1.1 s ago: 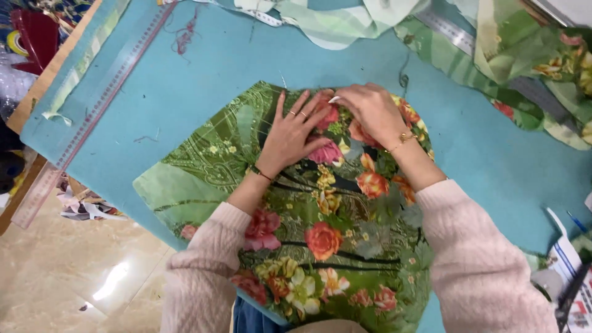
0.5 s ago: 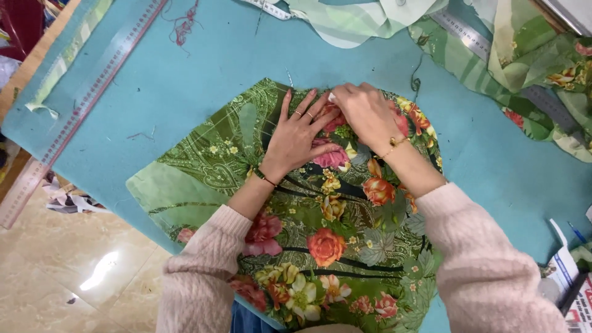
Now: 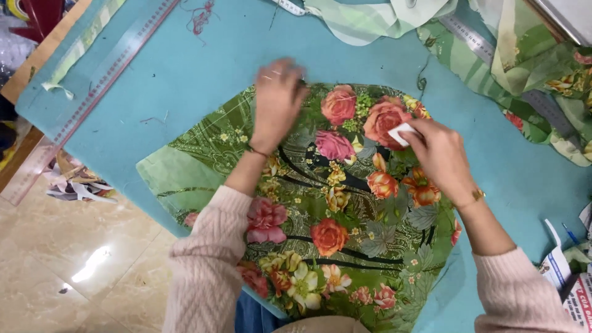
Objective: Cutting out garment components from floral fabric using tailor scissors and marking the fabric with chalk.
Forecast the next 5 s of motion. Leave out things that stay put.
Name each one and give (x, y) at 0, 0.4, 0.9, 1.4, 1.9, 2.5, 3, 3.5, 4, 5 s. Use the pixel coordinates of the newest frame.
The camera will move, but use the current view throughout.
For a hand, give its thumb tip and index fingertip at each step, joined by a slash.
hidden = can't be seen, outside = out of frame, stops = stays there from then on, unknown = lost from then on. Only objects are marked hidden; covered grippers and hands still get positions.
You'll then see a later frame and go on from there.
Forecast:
white square tailor's chalk: (401, 134) (406, 139) (339, 122) (340, 116) (422, 144) (453, 156) (447, 154) (446, 143) (439, 114) (462, 96)
left hand: (312, 93)/(305, 74) (290, 98)/(285, 95) (323, 152)/(320, 133) (325, 153)/(323, 131) (345, 136)/(346, 119) (397, 108)/(390, 92) (398, 101)/(396, 92) (411, 105)/(413, 101) (405, 108)/(407, 107) (393, 112)/(405, 106)
right hand: (399, 137)/(400, 130) (408, 139)/(408, 133) (347, 123)/(337, 120) (351, 119)/(345, 119) (421, 143)/(423, 139) (457, 153)/(454, 152) (452, 152)/(449, 149) (452, 139)/(447, 139) (441, 111)/(445, 108) (470, 95)/(478, 98)

